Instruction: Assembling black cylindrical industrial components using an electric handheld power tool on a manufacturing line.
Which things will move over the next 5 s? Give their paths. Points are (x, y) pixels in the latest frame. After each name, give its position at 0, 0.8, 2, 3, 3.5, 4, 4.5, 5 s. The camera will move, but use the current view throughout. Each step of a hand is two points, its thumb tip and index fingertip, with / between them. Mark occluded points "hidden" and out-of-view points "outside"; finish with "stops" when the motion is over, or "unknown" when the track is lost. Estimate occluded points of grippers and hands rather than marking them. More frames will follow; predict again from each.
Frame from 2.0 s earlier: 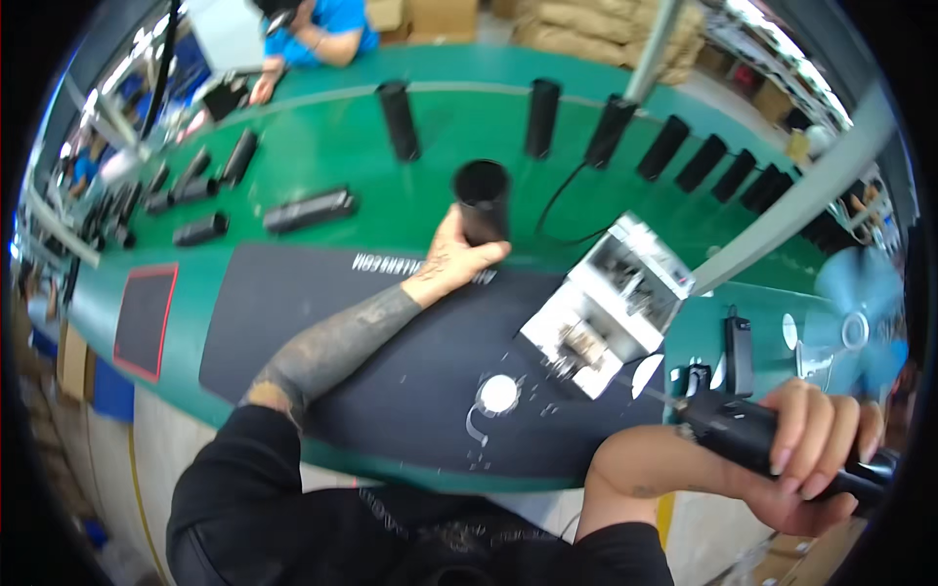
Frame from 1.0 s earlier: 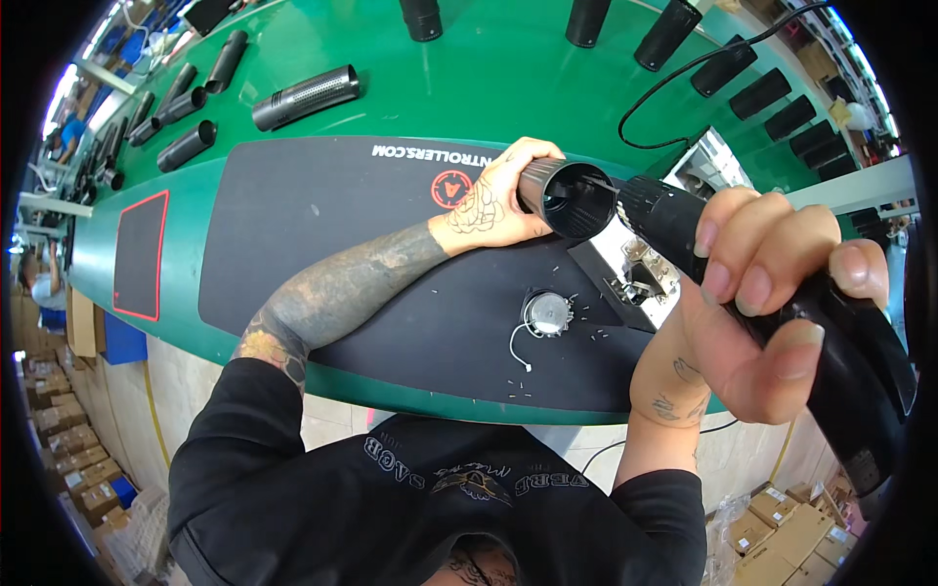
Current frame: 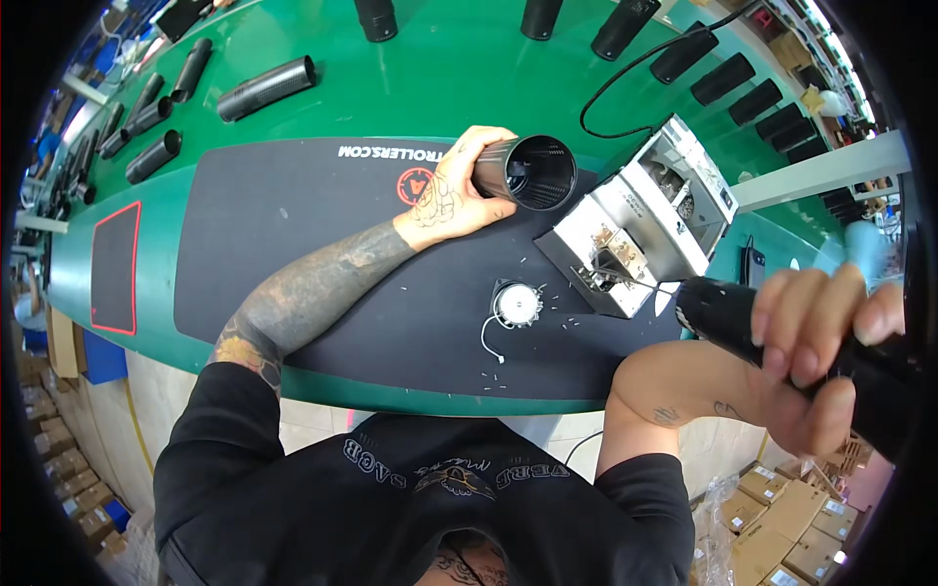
black electric screwdriver: (806, 349) (817, 306) (832, 369) (805, 315) (814, 333) (820, 370) (829, 403) (788, 304)
black cylindrical tube: (525, 171) (537, 192) (536, 217) (544, 225) (535, 185) (538, 193) (532, 210) (531, 197)
left hand: (509, 201)/(515, 141) (518, 219)/(537, 160) (533, 233)/(530, 178) (539, 242)/(538, 183) (534, 226)/(528, 165) (525, 212)/(522, 151) (526, 206)/(521, 155) (519, 202)/(513, 150)
right hand: (824, 429)/(874, 323) (834, 325)/(885, 235) (842, 411)/(882, 312) (803, 327)/(847, 235) (884, 393)/(907, 331) unknown

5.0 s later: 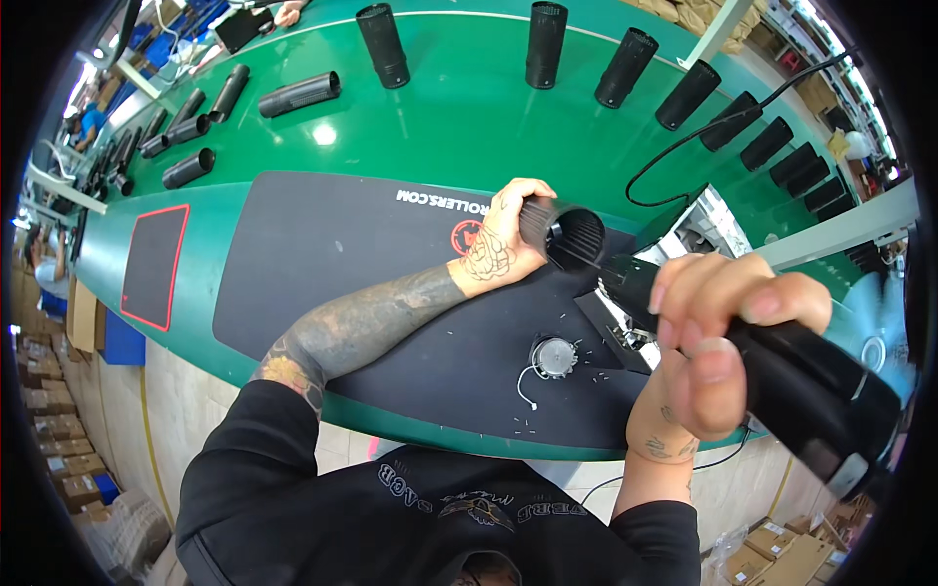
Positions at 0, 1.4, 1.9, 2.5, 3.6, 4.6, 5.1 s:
black electric screwdriver: (747, 349) (801, 450) (788, 437) (823, 463) (844, 467) (857, 473) (858, 485)
black cylindrical tube: (561, 233) (386, 76) stops
left hand: (553, 240)/(553, 195) (567, 286)/(578, 260) (553, 279)/(563, 257) (558, 276)/(575, 251) (528, 236)/(567, 220) (559, 262)/(575, 255) (559, 258)/(574, 250)
right hand: (703, 358)/(764, 288) (811, 519)/(858, 453) (847, 509)/(878, 416) unknown

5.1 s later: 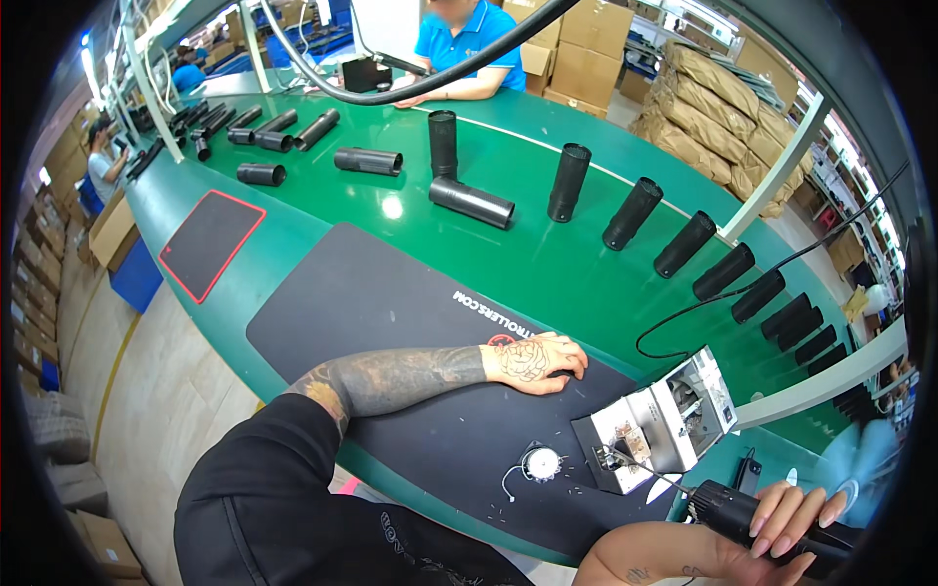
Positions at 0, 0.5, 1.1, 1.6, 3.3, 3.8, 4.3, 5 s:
black electric screwdriver: (772, 527) (771, 532) (772, 523) (762, 539) (758, 532) (755, 540) stops
left hand: (563, 379)/(576, 376) (566, 379)/(578, 376) (575, 379)/(587, 378) (578, 382)/(590, 378) (586, 381)/(598, 378) (587, 379)/(598, 377) (598, 383)/(609, 381) (619, 396)/(632, 392)
right hand: (807, 563)/(836, 507) (802, 583)/(830, 533) (797, 569)/(829, 523) outside/(812, 560) outside/(810, 554) unknown

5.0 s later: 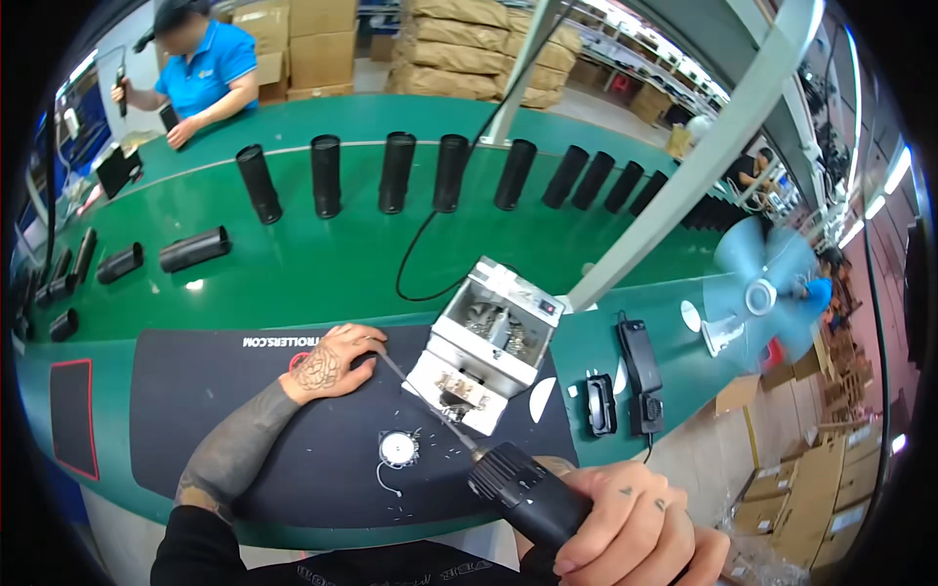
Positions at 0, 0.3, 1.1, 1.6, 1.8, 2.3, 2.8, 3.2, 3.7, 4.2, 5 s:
black electric screwdriver: (572, 527) (598, 522) (586, 478) (620, 427) (632, 429) (595, 418) (458, 463) (382, 421) (373, 408) (541, 430) (513, 432)
black cylindrical tube: (325, 176) (325, 176) (325, 176) (325, 176) (312, 159) (328, 284) (371, 359) (371, 358) (376, 364) (359, 325) (374, 359)
left hand: (370, 365)/(381, 355) (381, 364)/(394, 354) (330, 335)/(339, 326) (319, 185)/(283, 178) (324, 180)/(292, 173) (335, 309)/(315, 274) (365, 377)/(354, 341) (366, 378)/(356, 341) (364, 376)/(358, 345) (354, 360)/(339, 324) (360, 378)/(360, 342)
right hand: outside outside (681, 563)/(716, 522) (667, 460)/(703, 422) (666, 445)/(709, 411) (689, 407)/(671, 323) (498, 559)/(504, 516) (398, 454)/(393, 408) (366, 425)/(373, 390) (594, 481)/(588, 438) (566, 475)/(573, 424)

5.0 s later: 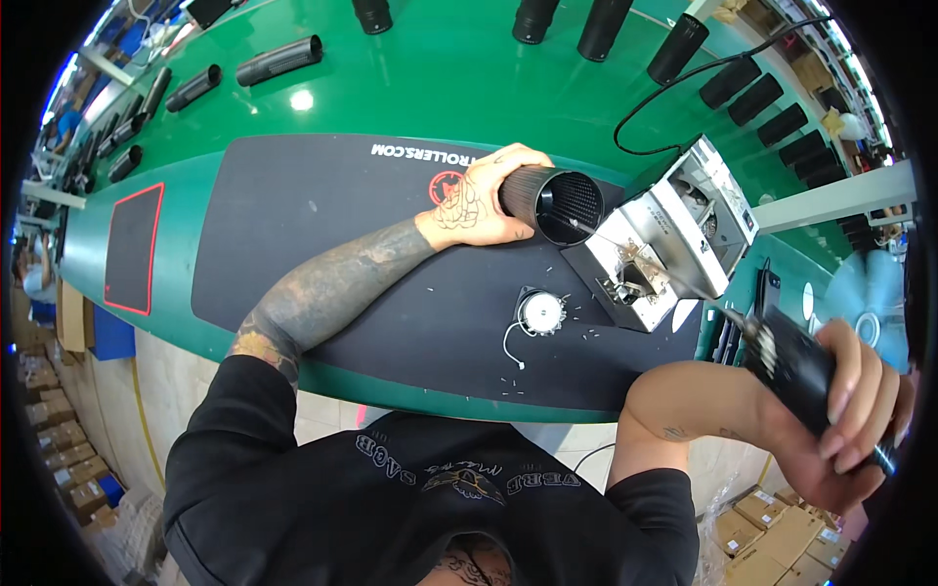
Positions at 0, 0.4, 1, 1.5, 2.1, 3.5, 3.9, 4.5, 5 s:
black electric screwdriver: (813, 396) (807, 287) (827, 305) (817, 331) (784, 296) (819, 402) (774, 298) (846, 340) hidden
black cylindrical tube: (551, 202) (564, 204) (557, 189) (554, 189) (558, 195) (544, 187) (550, 188) (506, 137) (358, 81)
left hand: (529, 222)/(551, 171) (540, 227)/(562, 173) (544, 210)/(555, 146) (540, 205)/(546, 147) (543, 210)/(549, 158) (537, 196)/(529, 144) (539, 199)/(531, 144) (503, 152)/(519, 107) (465, 90)/(481, 38)

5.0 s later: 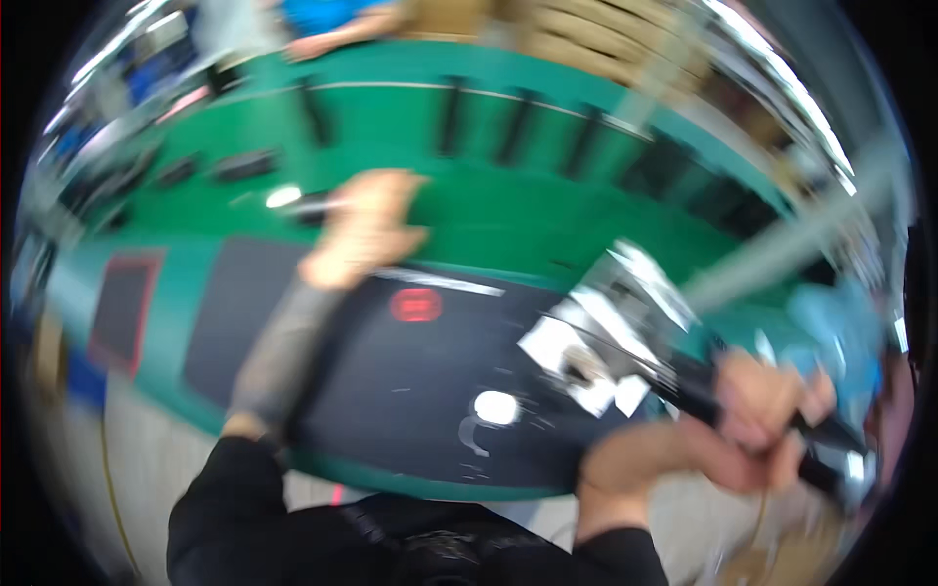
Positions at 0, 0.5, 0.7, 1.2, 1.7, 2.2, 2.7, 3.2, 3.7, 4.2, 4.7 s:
black electric screwdriver: (769, 422) (731, 413) (738, 424) (747, 430) (645, 367) (770, 417) (777, 391) (775, 396) (786, 409) (759, 440) (626, 388)
black cylindrical tube: (322, 208) (300, 199) stops
black cylindrical tube: (514, 129) (514, 129) (514, 129) (514, 129) (514, 129) (514, 129) (514, 129) (514, 129) (472, 147) (497, 298) (486, 301)
left hand: (410, 226)/(421, 180) (450, 297)/(452, 266) (448, 297)/(449, 265) (448, 298)/(454, 272) (443, 294)/(447, 270) (434, 293)/(437, 267) (417, 207)/(414, 179) (481, 137)/(439, 125) (494, 173)/(483, 159) (482, 315)/(488, 267) (478, 309)/(479, 274)
right hand: (779, 452)/(811, 410) (788, 452)/(801, 427) (797, 469)/(812, 444) (772, 479)/(803, 404) (653, 388)/(667, 310) (819, 437)/(822, 365) (847, 416)/(831, 344) (850, 440)/(832, 366) (839, 459)/(836, 347) (833, 471)/(861, 409) (660, 469)/(691, 413)

